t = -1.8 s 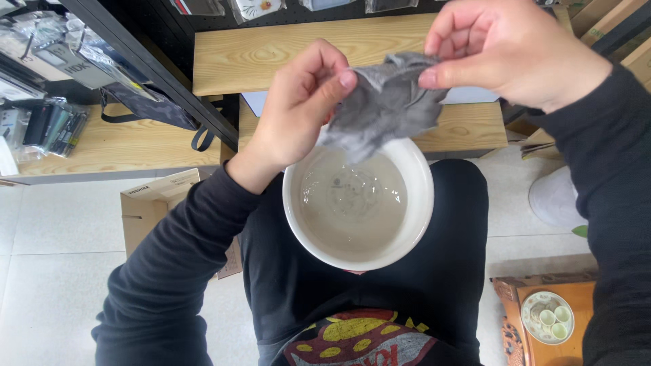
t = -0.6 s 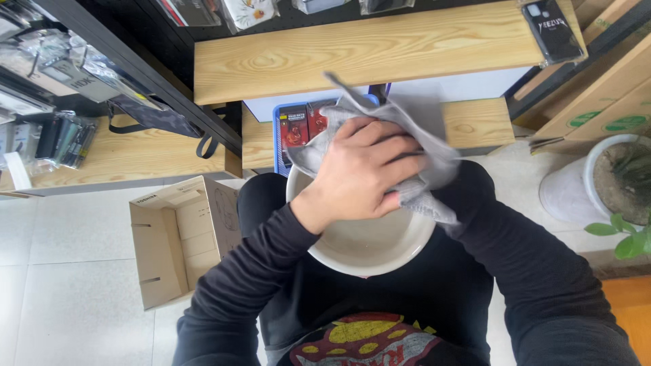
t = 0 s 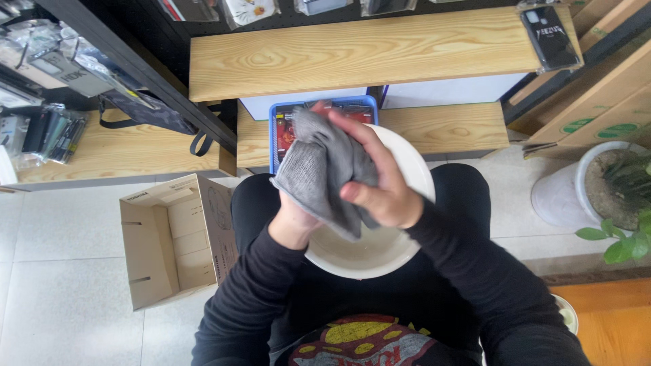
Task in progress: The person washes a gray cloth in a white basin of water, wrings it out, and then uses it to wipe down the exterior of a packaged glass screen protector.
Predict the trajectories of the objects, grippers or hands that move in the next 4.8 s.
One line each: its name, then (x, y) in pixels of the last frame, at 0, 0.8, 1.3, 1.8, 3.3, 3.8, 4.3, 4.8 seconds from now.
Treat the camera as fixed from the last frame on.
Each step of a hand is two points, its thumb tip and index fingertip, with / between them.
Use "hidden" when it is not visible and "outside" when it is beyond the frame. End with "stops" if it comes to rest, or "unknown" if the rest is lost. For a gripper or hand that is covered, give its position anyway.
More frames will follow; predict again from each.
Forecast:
gray cloth: (325, 171) (181, 140) (231, 141) (219, 130) (262, 153) (272, 159) (299, 160) (300, 101)
white basin: (360, 203) (355, 200) (362, 193) (419, 128) (491, 205) (495, 207) (486, 187) (486, 187)
left hand: (312, 151)/(342, 135) (149, 121)/(163, 104) (187, 111)/(198, 96) (163, 109)/(182, 88) (239, 135)/(246, 139) (259, 143)/(254, 142) (285, 131)/(276, 138) (282, 71)/(290, 91)
right hand: (330, 198)/(333, 117) (396, 155)/(401, 159) (414, 161)/(421, 161) (491, 132)/(487, 121) (478, 244)/(485, 245) (480, 239)/(483, 245) (503, 200)/(512, 209) (372, 64)/(343, 80)

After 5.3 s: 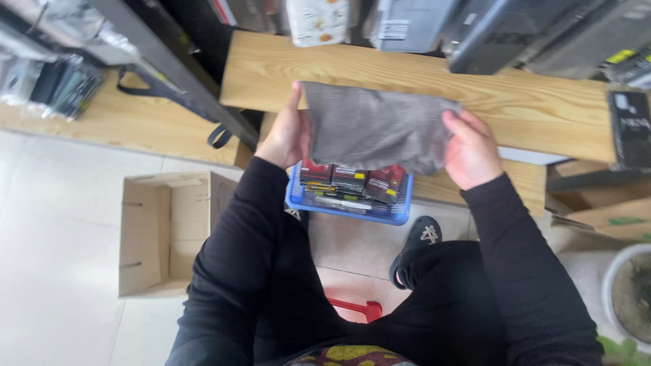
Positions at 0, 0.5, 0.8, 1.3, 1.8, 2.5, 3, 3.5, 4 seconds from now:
gray cloth: (376, 127) (394, 143) (386, 146) (379, 138) (372, 130) (393, 133) (399, 146) (390, 126) (390, 107)
left hand: (301, 81)/(339, 109) (336, 128)/(328, 95) (323, 108)/(330, 102) (319, 137)/(328, 105) (300, 141)/(311, 113) (327, 120)/(326, 114) (325, 140)/(332, 118) (329, 119)/(328, 110) (328, 86)/(328, 85)
right hand: (445, 115)/(442, 105) (468, 127)/(466, 126) (462, 126)/(469, 112) (432, 145)/(440, 120) (435, 122)/(439, 105) (467, 133)/(472, 118) (477, 133)/(483, 124) (473, 119)/(477, 108) (477, 93)/(474, 91)

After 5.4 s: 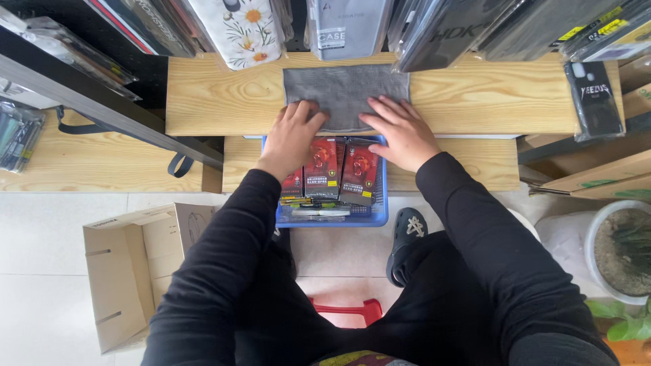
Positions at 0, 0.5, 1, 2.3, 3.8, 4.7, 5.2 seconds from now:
gray cloth: (346, 97) (348, 101) (349, 101) (349, 99) (354, 108) (349, 101) (352, 99)
left hand: (314, 149)/(321, 120) (300, 130)/(299, 133) (292, 128)/(297, 124) (317, 93)/(303, 59) (294, 84)/(289, 81) (341, 105)/(327, 70) (305, 149)/(310, 108)
right hand: (371, 145)/(363, 118) (399, 133)/(398, 130) (410, 123)/(402, 124) (385, 91)/(400, 75) (416, 82)/(419, 81) (359, 102)/(370, 73) (399, 139)/(396, 112)

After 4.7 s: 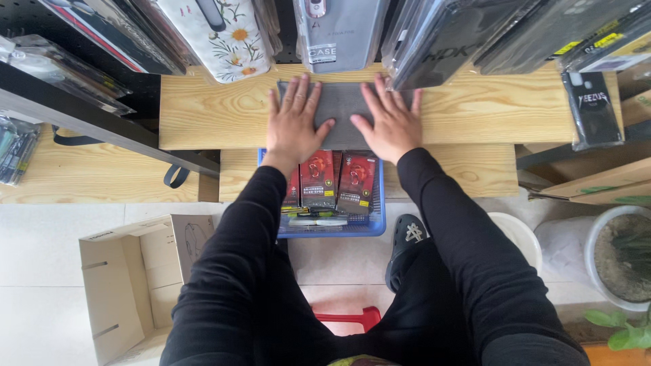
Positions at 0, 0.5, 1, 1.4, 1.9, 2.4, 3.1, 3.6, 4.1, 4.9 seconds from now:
gray cloth: (343, 114) (346, 111) (345, 150) (353, 179) (343, 180) (337, 177) (346, 203) (336, 216) (334, 203) (314, 205)
left hand: (335, 119)/(319, 83) (299, 162)/(303, 122) (269, 137)/(270, 134) (325, 168)/(326, 169) (343, 174)/(338, 165) (343, 189)/(333, 172) (316, 212)/(325, 196) (331, 196)/(331, 192) (293, 184)/(296, 180) (277, 177)/(277, 175)
right hand: (353, 115)/(363, 86) (394, 150)/(390, 124) (425, 139)/(426, 136) (379, 154)/(380, 153) (351, 172)/(347, 164) (349, 193)/(341, 172) (372, 187)/(370, 185) (362, 216)/(357, 191) (375, 199)/(377, 174) (357, 211)/(360, 209)

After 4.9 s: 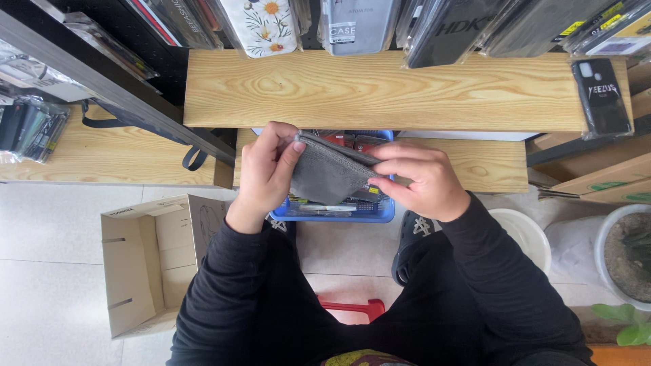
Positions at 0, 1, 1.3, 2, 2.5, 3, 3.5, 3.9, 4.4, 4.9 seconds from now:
gray cloth: (331, 171) (357, 193) (344, 181) (327, 171) (361, 150) (429, 129) (434, 126) (400, 147) (350, 184) (410, 133)
red and black screen protector package: (334, 137) (334, 137) (334, 137) (334, 137) (334, 137) (333, 159) (357, 179) (336, 133) (340, 146) (373, 200)
left hand: (297, 143)/(297, 142) (351, 195)/(351, 170) (336, 163)/(329, 160) (312, 133)/(309, 144) (286, 119)/(288, 120) (358, 183)/(325, 163) (347, 186)/(349, 169) (300, 140)/(337, 119) (314, 140)/(350, 134) (356, 189)/(359, 153)
right hand: (371, 178)/(374, 175) (372, 184)/(374, 143) (365, 194)/(358, 173) (330, 222)/(330, 147) (391, 130)/(368, 121) (464, 103)/(444, 99) (460, 101)/(447, 103) (431, 160)/(409, 136) (329, 242)/(316, 186) (431, 132)/(416, 97)

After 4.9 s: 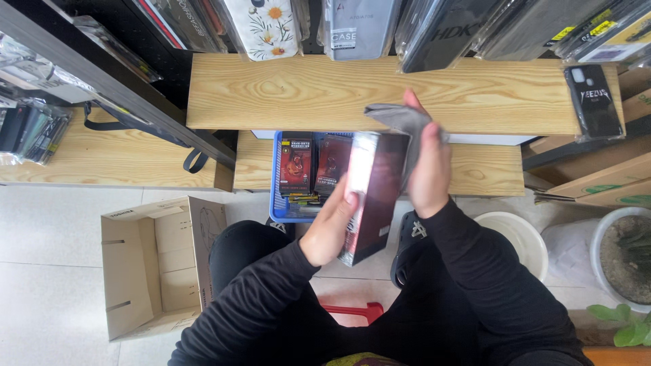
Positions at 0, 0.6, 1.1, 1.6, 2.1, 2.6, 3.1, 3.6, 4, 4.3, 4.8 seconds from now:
gray cloth: (407, 132) (357, 161) (406, 142) (341, 181) (397, 135) (343, 197) (353, 160) (319, 222) (359, 146) (388, 138) (322, 190)
red and black screen protector package: (371, 195) (352, 181) (355, 181) (337, 166) (379, 212) (314, 159) (344, 200) (310, 161) (346, 199) (340, 181) (309, 155)
left hand: (355, 186)/(358, 152) (333, 166)/(360, 151) (341, 175)/(351, 149) (314, 157)/(339, 145) (374, 205)/(386, 174) (291, 151)/(305, 131) (331, 178)/(331, 148) (296, 152)/(298, 134) (334, 172)/(331, 148) (327, 161)/(321, 146) (303, 157)/(287, 134)
right hand: (427, 131)/(413, 97) (346, 211)/(340, 154) (436, 126)/(407, 105) (330, 223)/(326, 167) (426, 129)/(400, 97) (361, 246)/(331, 192) (359, 204)/(338, 156) (325, 276)/(301, 229) (363, 176)/(350, 136) (419, 138)/(397, 128) (327, 221)/(315, 189)

